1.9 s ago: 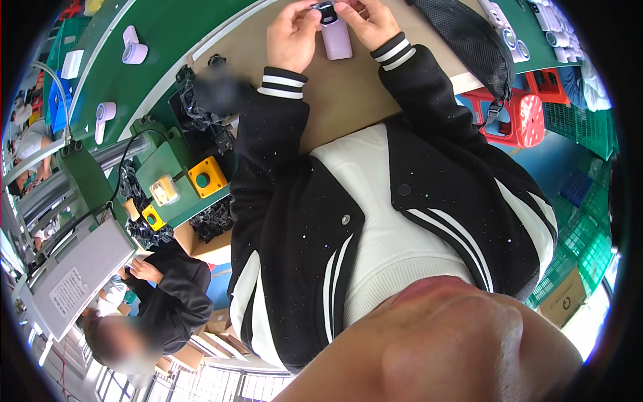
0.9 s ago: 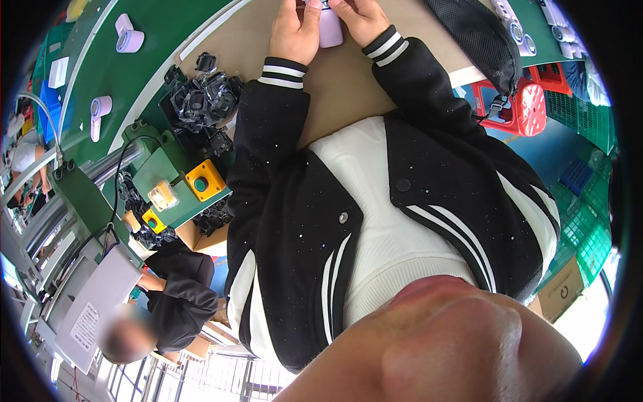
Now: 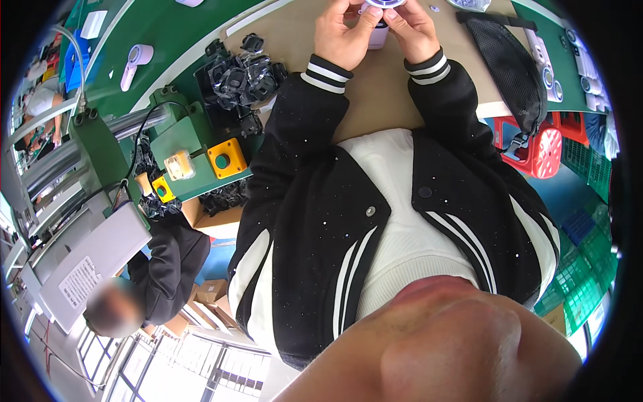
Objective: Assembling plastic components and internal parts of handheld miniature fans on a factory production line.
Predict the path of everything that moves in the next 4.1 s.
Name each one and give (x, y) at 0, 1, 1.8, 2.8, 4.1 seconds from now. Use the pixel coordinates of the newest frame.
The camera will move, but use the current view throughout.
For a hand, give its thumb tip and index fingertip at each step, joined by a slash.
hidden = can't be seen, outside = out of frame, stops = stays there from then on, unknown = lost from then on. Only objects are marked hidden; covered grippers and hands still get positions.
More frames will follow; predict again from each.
small black plastic cover: (379, 23) outside hidden hidden hidden
lilac handheld fan: hidden hidden outside (331, 37) (342, 38)
left hand: (378, 9)/(375, 7) (366, 8)/outside outside (254, 29)/(268, 5) (327, 44)/(326, 36)
right hand: (388, 9)/outside (380, 33)/(375, 36) outside outside (344, 30)/(344, 28)

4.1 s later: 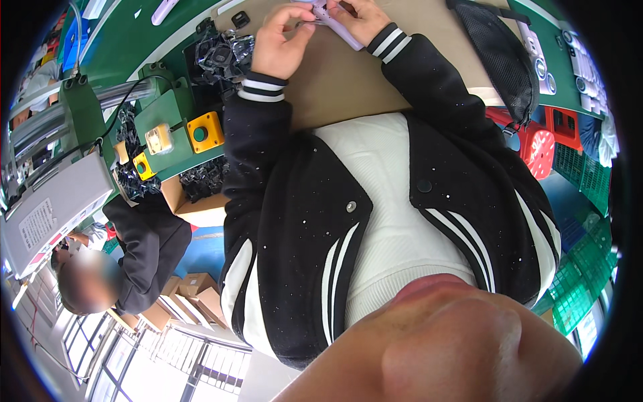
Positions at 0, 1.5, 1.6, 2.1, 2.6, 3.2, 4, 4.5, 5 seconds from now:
lilac handheld fan: (330, 20) (341, 29) (341, 29) (331, 32) (342, 31) (336, 23) (353, 9) hidden hidden
left hand: (313, 23)/(313, 15) (323, 13)/(313, 2) (319, 12)/(312, 3) (307, 10)/(299, 14) (323, 14)/(307, 10) (327, 6)/outside outside outside outside
right hand: (333, 13)/(332, 10) (347, 6)/(348, 5) (347, 3)/(347, 4) (332, 7)/(337, 12) (338, 6)/(342, 1) (333, 1)/outside (349, 10)/(345, 12) outside outside

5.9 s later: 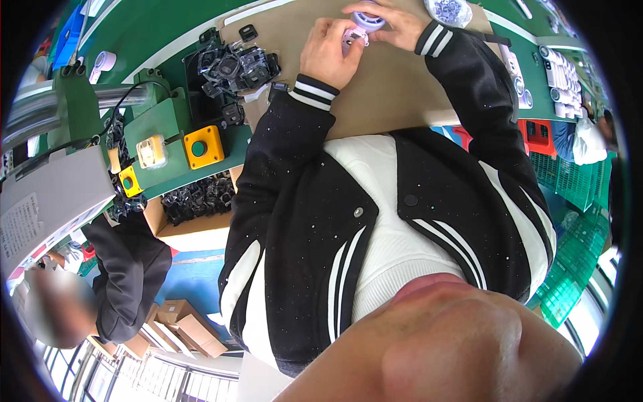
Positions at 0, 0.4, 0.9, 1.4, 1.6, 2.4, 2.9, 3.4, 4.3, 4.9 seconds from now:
lilac handheld fan: (360, 30) (364, 34) (364, 48) stops
small black plastic cover: (278, 90) (278, 90) (278, 90) (278, 90) (278, 96) (333, 71) (350, 31) (352, 38) (339, 30) (338, 32)
left hand: (361, 45)/(355, 27) (364, 58)/(363, 39) (345, 77)/(333, 75) (271, 109)/(262, 96) (274, 110)/(267, 95) (333, 75)/(326, 67) (343, 43)/(341, 26) (341, 42)/(340, 34) (334, 39)/(329, 31) (332, 39)/(329, 32)
right hand: (375, 37)/(347, 9) (379, 30)/(349, 12) (428, 22)/(431, 14) (409, 15)/(408, 11) (415, 19)/(411, 15) (391, 21)/(390, 20) (398, 28)/(395, 28) (399, 26)/(389, 26) (391, 34)/(383, 32) (383, 40)/(381, 39)

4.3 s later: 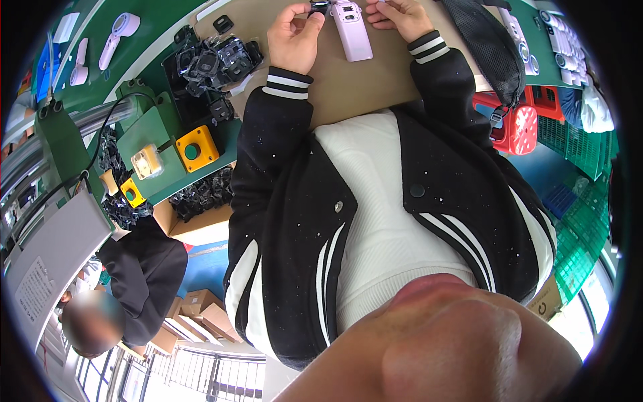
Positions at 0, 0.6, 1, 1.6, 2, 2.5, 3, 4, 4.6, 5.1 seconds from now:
small black plastic cover: (320, 7) (319, 9) (317, 10) (340, 11) (350, 13) (347, 14) (348, 14) hidden outside hidden
left hand: (317, 16)/(310, 9) (314, 16)/(310, 10) (313, 16)/(309, 11) (327, 14)/(325, 11) (342, 7)/(333, 10) (326, 3)/(314, 8) (343, 14)/outside (334, 13)/(318, 8) (342, 15)/(326, 0) (344, 17)/outside
right hand: (378, 4)/(370, 2) (370, 11)/(367, 11) (356, 17)/(351, 14) (365, 5)/(367, 1) (357, 13)/(360, 16) (359, 12)/(367, 11) (358, 11)/outside (347, 10)/(344, 1) (355, 42)/(350, 35) outside

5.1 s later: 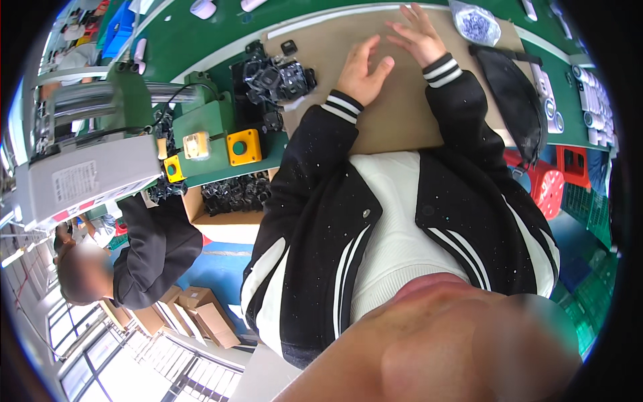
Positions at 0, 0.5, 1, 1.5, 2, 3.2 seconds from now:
lilac handheld fan: (252, 4) outside outside (328, 4) (381, 58) (385, 60)
small black plastic cover: (289, 47) (289, 47) (289, 47) (289, 47) (289, 47) (308, 45)
left hand: (390, 62)/(376, 39) outside outside (339, 11)/outside (393, 65)/(364, 46) (305, 50)/(297, 37)
right hand: (400, 26)/(409, 4) (460, 24)/(459, 24) (461, 20)/(458, 13) (458, 17)/(459, 15) (466, 5)/(465, 3) (392, 58)/(391, 52)

